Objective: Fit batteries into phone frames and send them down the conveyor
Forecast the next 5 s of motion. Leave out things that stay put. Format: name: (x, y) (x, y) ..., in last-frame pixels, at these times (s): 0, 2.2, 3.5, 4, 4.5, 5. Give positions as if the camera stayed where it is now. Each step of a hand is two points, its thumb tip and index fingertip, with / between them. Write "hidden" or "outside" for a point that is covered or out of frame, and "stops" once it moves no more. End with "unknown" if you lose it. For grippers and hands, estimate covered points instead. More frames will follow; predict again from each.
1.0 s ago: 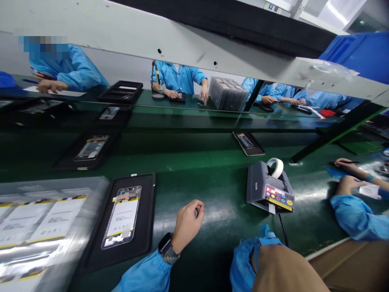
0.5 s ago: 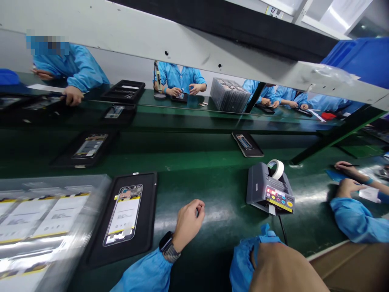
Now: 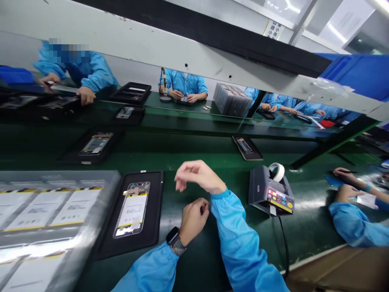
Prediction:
open phone frame: (244, 146) (220, 147) (186, 206) (196, 194) (193, 194) (192, 195)
white battery with yellow edges: hidden hidden outside (189, 192) stops
left hand: (204, 206)/(208, 207) (94, 222)/(100, 214) (25, 184)/outside (193, 194)/(183, 191) (187, 196)/(183, 194) (190, 194)/(180, 186)
right hand: (179, 174)/(178, 179) (225, 143)/(221, 143) (192, 189)/(189, 188) (201, 188)/(198, 187) stops

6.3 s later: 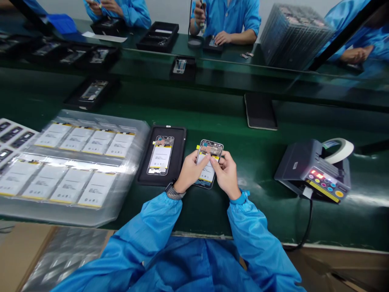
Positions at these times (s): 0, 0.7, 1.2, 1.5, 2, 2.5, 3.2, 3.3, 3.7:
open phone frame: (208, 164) (209, 165) (209, 165) (209, 166) (208, 167) (197, 163) (232, 120) (236, 114) (238, 106)
white battery with yellow edges: (207, 167) (208, 169) (208, 168) (207, 169) (207, 171) (196, 165) (228, 121) (232, 115) (236, 106)
left hand: (212, 155)/(208, 157) (212, 157)/(210, 156) (213, 157)/(211, 157) (213, 158)/(211, 157) (214, 158)/(211, 160) (204, 148)/(202, 151) (204, 150)/(206, 156) (208, 153)/(208, 158) (212, 159)/(211, 162)
right hand: (211, 158)/(214, 155) (212, 158)/(214, 159) (213, 158)/(215, 159) (213, 159)/(215, 159) (213, 157)/(215, 159) (199, 170)/(204, 167) (231, 123)/(235, 128) (236, 117)/(240, 121) (239, 108)/(241, 111)

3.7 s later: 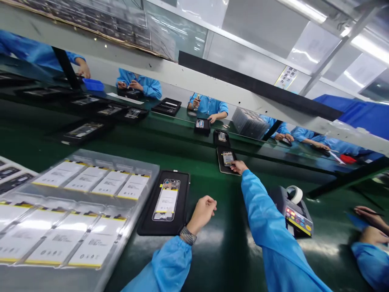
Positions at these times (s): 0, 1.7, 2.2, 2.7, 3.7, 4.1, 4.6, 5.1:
open phone frame: (228, 159) (230, 158) (230, 158) (230, 158) (230, 159) (230, 160) (238, 183) (236, 218)
white battery with yellow edges: (228, 160) (229, 158) (229, 158) (229, 158) (229, 160) (229, 161) (238, 184) (235, 219)
right hand: (229, 160)/(230, 163) (210, 193)/(211, 190) (211, 194)/(211, 191) (214, 195)/(213, 193) (302, 235)/(294, 239) (296, 225)/(291, 234) unknown

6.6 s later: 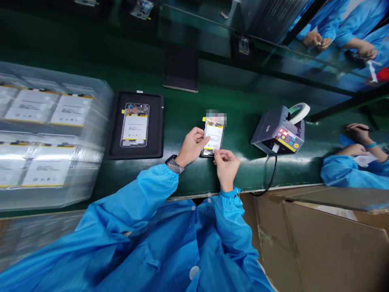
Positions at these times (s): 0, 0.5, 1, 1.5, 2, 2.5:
open phone frame: (213, 136) (212, 137) (214, 137) (213, 136) (208, 129) (201, 119)
white battery with yellow edges: (213, 138) (212, 138) (213, 139) (212, 137) (208, 130) (201, 120)
left hand: (214, 138)/(204, 136) (213, 138)/(204, 136) (213, 137)/(204, 136) (212, 136)/(204, 135) (207, 130)/(198, 129) (205, 129)/(192, 119)
right hand: (215, 148)/(216, 153) (214, 149)/(216, 154) (221, 144)/(220, 150) (215, 141)/(214, 147) (210, 137)/(211, 140) (203, 123)/(205, 130)

